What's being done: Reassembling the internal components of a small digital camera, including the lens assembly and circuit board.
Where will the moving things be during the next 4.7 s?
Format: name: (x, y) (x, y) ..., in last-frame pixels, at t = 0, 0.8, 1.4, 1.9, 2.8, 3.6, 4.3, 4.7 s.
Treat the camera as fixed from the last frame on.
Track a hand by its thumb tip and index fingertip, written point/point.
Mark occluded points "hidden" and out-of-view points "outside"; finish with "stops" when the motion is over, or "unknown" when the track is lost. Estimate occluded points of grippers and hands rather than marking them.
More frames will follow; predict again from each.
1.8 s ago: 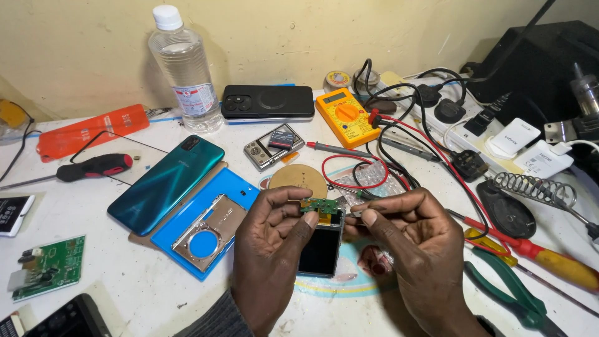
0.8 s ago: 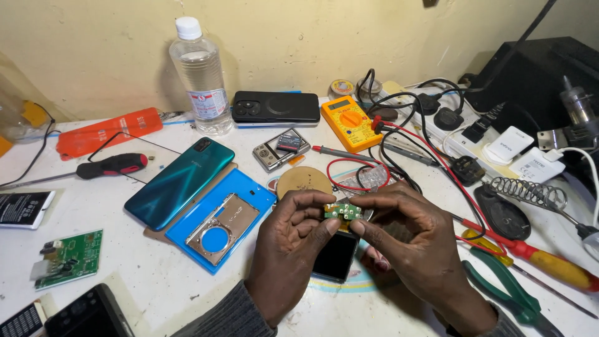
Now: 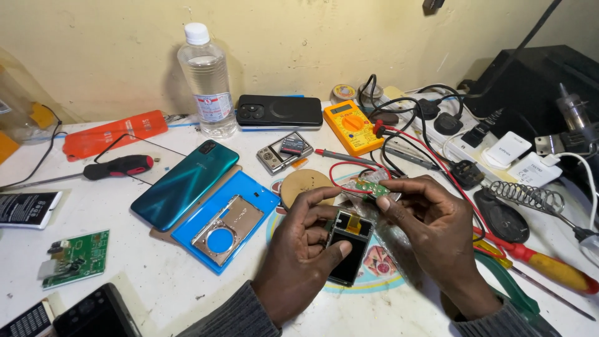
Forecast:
camera internal assembly with lens and LCD: (347, 248) (353, 266) (337, 238) (334, 219) (324, 202) (328, 209) (330, 211) (341, 236)
small green button circuit board: (372, 188) (297, 181) (304, 188) stops
thin metal blade: (393, 197) (364, 193) (341, 190) hidden hidden hidden hidden (367, 202)
left hand: (348, 244)/(340, 193) (355, 256)/(349, 218) (339, 226)/(318, 196) (359, 238)/(322, 188) (290, 188)/(323, 179) (308, 202)/(329, 168) (309, 200)/(327, 194) (334, 212)/(362, 220)
right hand: (381, 203)/(382, 185) (309, 184)/(307, 174) (363, 189)/(347, 192) (365, 203)/(361, 189) (339, 234)/(355, 216) (367, 237)/(368, 220) (366, 230)/(369, 209) (381, 214)/(377, 203)

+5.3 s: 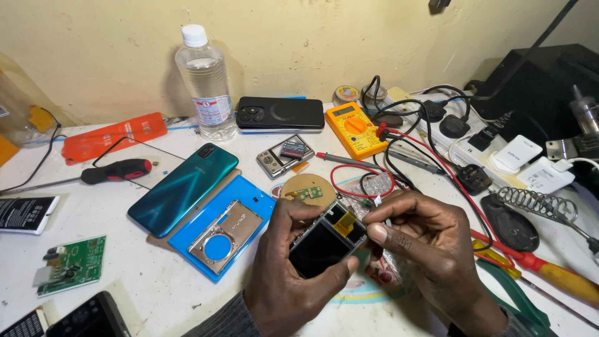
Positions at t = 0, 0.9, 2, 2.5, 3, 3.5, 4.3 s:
camera internal assembly with lens and LCD: (327, 242) (327, 220) (318, 214) (334, 216) stops
clear plastic bottle with white cap and red-blue label: (206, 86) (206, 86) (362, 76) (442, 167) (415, 181) (418, 185) (423, 182)
left hand: (353, 262)/(321, 218) (348, 238)/(329, 188) (335, 235)/(321, 185) (352, 238)/(331, 185) (350, 236)/(329, 187) (353, 239)/(331, 189) (350, 239)/(326, 189)
right hand: (375, 230)/(369, 221) (370, 207)/(353, 198) (337, 89)/(373, 37) (437, 188)/(443, 137) (405, 198)/(404, 149) (402, 196)/(401, 151) (424, 201)/(408, 152)

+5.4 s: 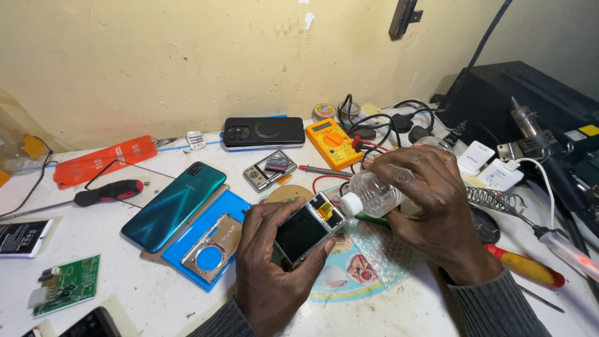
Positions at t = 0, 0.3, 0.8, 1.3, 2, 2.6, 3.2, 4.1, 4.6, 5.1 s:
camera internal assembly with lens and LCD: (308, 229) (308, 229) (312, 233) (320, 240) (315, 233) (311, 225) (325, 226) (332, 211) (332, 234) (357, 215)
clear plastic bottle with white cap and red-blue label: (388, 186) (388, 187) (405, 168) (379, 133) (157, 111) (165, 111) (165, 111) (165, 111) (161, 111) (178, 96)
thin metal blade: hidden hidden hidden hidden hidden (342, 199) (335, 213) hidden hidden hidden
left hand: (331, 239)/(302, 198) (330, 239)/(301, 199) (333, 245)/(310, 203) (335, 256)/(318, 212) (302, 262)/(297, 227) (318, 251)/(305, 199) (327, 248)/(313, 201) (183, 111)/(117, 77) (184, 114)/(136, 86) (209, 112)/(170, 60)
right hand: (392, 200)/(370, 171) (388, 199)/(370, 173) (393, 181)/(404, 138) (352, 148)/(391, 96) (134, 114)/(159, 86) (356, 192)/(350, 184) (344, 218)/(343, 221) (337, 222)/(329, 205) (301, 258)/(306, 216) (322, 237)/(334, 203)

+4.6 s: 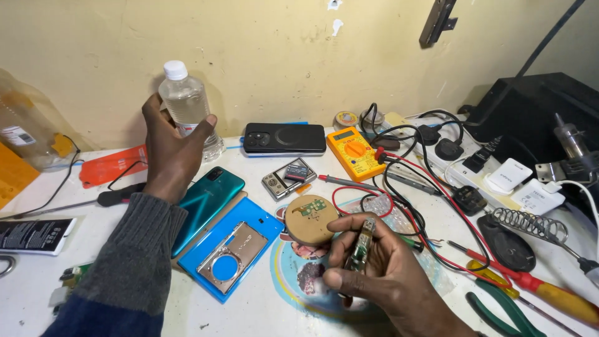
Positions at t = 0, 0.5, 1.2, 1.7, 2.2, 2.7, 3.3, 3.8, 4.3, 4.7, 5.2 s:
camera internal assembly with lens and LCD: (359, 251) (387, 231) (395, 227) (391, 226) (387, 227) (384, 227) (384, 227) (386, 228) (395, 230) (375, 237) (347, 254)
clear plastic bottle with white cap and red-blue label: (190, 114) (210, 102) (315, 177) (316, 179) (316, 171) (315, 168) (159, 110) (170, 115) (177, 117) stops
left hand: (212, 119)/(168, 89) (240, 119)/(205, 66) (322, 204)/(365, 158) (331, 209)/(368, 171) (321, 180)/(372, 175) (353, 187)/(378, 177) (181, 110)/(134, 85) (187, 125)/(141, 85) (404, 258)/(401, 212) (356, 224)/(369, 224) (358, 222)/(355, 217)
right hand: (327, 274)/(331, 229) (349, 252)/(361, 217) (357, 237)/(368, 211) (359, 237)/(368, 210) (366, 239)/(378, 211) (371, 245)/(378, 207) (358, 237)/(378, 213) (350, 243)/(369, 221) (364, 246)/(361, 206) (384, 245)/(377, 189) (388, 229)/(382, 225)

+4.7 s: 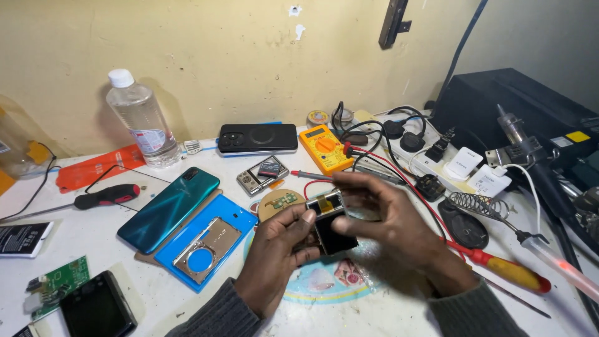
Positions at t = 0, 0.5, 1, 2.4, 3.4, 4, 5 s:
camera internal assembly with lens and LCD: (331, 223) (305, 238) (332, 247) (306, 243) (300, 240) (296, 236) (296, 236)
thin metal blade: hidden (339, 213) hidden hidden (331, 215) (318, 244) (312, 237)
left hand: (313, 212)/(327, 211) (312, 209)/(313, 205) (355, 271)/(340, 222) (287, 209)/(328, 215) (331, 241)/(294, 223) (309, 246)/(295, 230) (308, 244)/(297, 229)
right hand: (336, 228)/(333, 179) (347, 215)/(341, 212) (321, 259)/(335, 233) (330, 262)/(332, 238) (342, 217)/(346, 208) (330, 281)/(326, 253) (322, 284)/(310, 256)

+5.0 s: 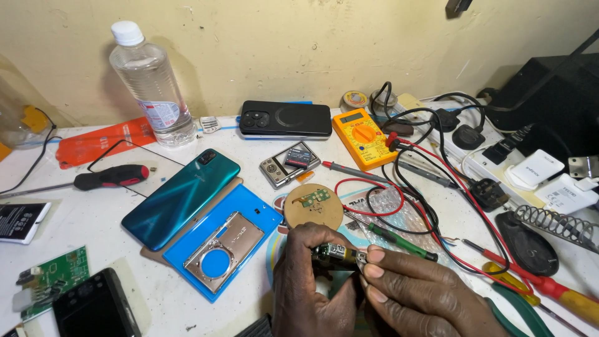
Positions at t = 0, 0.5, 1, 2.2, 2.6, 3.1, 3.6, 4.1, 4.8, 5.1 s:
camera internal assembly with lens and LCD: (338, 256) (336, 259) (336, 258) (342, 275) (348, 280) stops
thin metal blade: (361, 262) (362, 264) (360, 262) (360, 244) (365, 246) (362, 246) (359, 247) (362, 247) (373, 236) (352, 234)
left hand: (352, 266)/(341, 249) (357, 265)/(339, 251) (355, 266)/(340, 252) (326, 217)/(367, 222) (332, 224)/(354, 211) (334, 223)/(357, 207) (327, 226)/(346, 209) (334, 228)/(363, 211) (336, 228)/(388, 275) (338, 203)/(378, 214)
right hand: (372, 327)/(361, 291) (370, 332)/(363, 293) (368, 326)/(357, 293) (362, 254)/(373, 258) (364, 270)/(374, 268) (356, 274)/(366, 268) (356, 263)/(362, 276) (356, 263)/(367, 276) (396, 239)/(395, 238) (363, 258)/(367, 238)

